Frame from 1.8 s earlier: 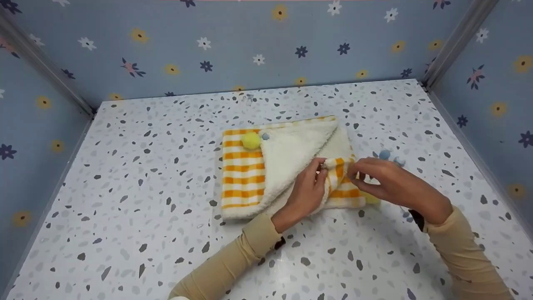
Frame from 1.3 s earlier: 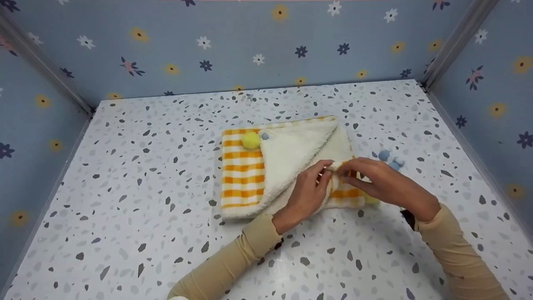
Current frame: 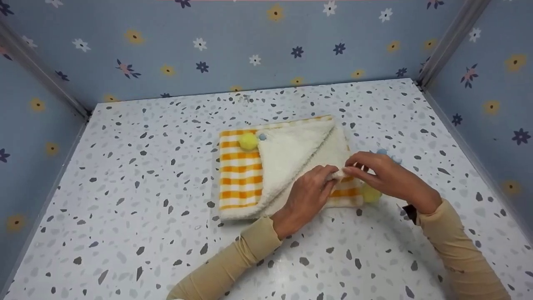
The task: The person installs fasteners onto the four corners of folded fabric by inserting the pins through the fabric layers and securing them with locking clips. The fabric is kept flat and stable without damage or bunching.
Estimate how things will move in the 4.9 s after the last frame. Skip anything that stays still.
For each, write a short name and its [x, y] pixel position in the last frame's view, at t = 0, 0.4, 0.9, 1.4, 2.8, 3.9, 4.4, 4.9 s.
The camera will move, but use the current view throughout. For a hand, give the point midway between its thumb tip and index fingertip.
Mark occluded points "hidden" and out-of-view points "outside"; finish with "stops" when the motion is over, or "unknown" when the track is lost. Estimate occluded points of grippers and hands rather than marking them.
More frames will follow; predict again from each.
blue round locking clip: hidden hidden hidden [390, 161] [372, 155] [343, 162] [340, 166] [340, 166]
right hand: [340, 170] [352, 161] [368, 153] [378, 159] [360, 155] [337, 163] [335, 167] [335, 168]

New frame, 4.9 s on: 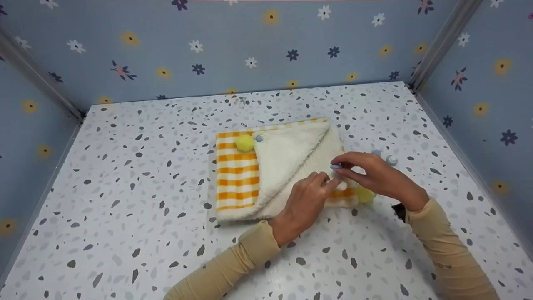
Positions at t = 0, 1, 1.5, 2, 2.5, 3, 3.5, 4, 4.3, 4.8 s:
blue round locking clip: [336, 167] [332, 171] [319, 162] [307, 152] [295, 136] hidden hidden hidden hidden hidden
blue-headed fastener pin: hidden hidden hidden hidden hidden [286, 129] [271, 125] [268, 132] stops
left hand: [328, 177] [324, 175] [319, 175] [308, 163] [297, 153] [276, 140] [263, 150] [268, 155] [269, 154] [278, 150]
right hand: [330, 168] [334, 171] [332, 171] [319, 157] [311, 143] [295, 129] [280, 122] [270, 129] [269, 131] [275, 134]

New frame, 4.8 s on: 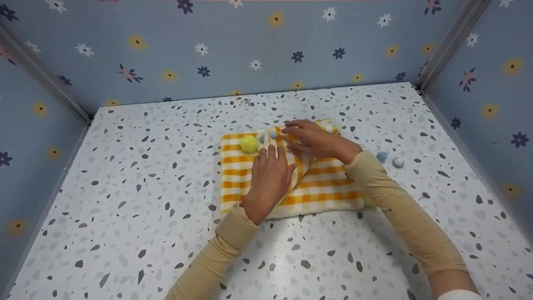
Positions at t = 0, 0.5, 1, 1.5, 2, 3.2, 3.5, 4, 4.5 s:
left hand: [283, 153] [302, 161] [322, 168] [338, 187] [349, 212] [328, 192] [328, 187] [328, 180] [330, 171]
right hand: [280, 136] [293, 139] [314, 146] [334, 155] [349, 163] [358, 170] [367, 167] [393, 186] [396, 214]

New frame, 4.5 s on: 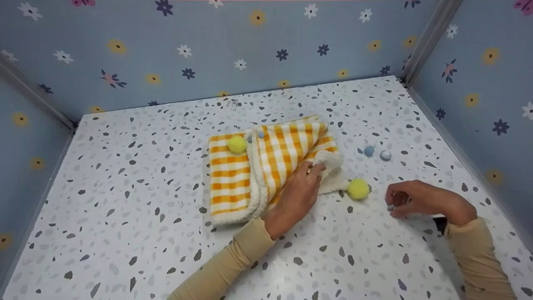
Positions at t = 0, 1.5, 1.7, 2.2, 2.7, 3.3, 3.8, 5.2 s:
blue-headed fastener pin: [390, 208] [373, 178] [366, 173] [351, 166] [338, 166] [328, 167] [322, 168] hidden
left hand: [318, 167] [309, 159] [309, 158] [308, 156] [308, 156] [312, 160] [309, 159] [314, 164]
right hand: [384, 207] [365, 178] [359, 173] [345, 166] [334, 167] [325, 169] [314, 162] [316, 168]

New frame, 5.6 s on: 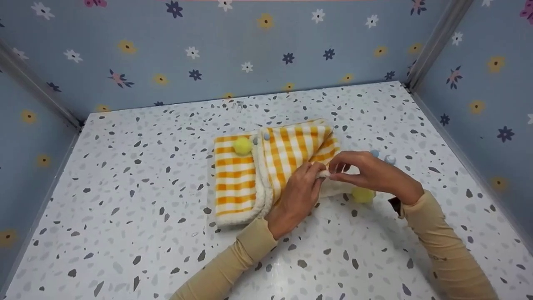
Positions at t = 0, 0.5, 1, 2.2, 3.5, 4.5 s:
blue round locking clip: [390, 159] [390, 159] [390, 159] [391, 160] [355, 153] [331, 160]
right hand: [325, 173] [338, 162] [372, 148] [379, 159] [345, 150] [323, 158]

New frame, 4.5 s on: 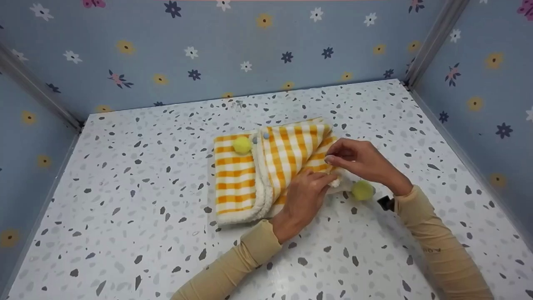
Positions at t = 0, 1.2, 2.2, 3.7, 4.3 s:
blue round locking clip: [330, 158] [323, 166] [309, 142] [276, 137] [276, 137]
left hand: [329, 173] [317, 169] [305, 155] [282, 156] [286, 156]
right hand: [322, 156] [322, 162] [313, 144] [280, 137] [284, 138]

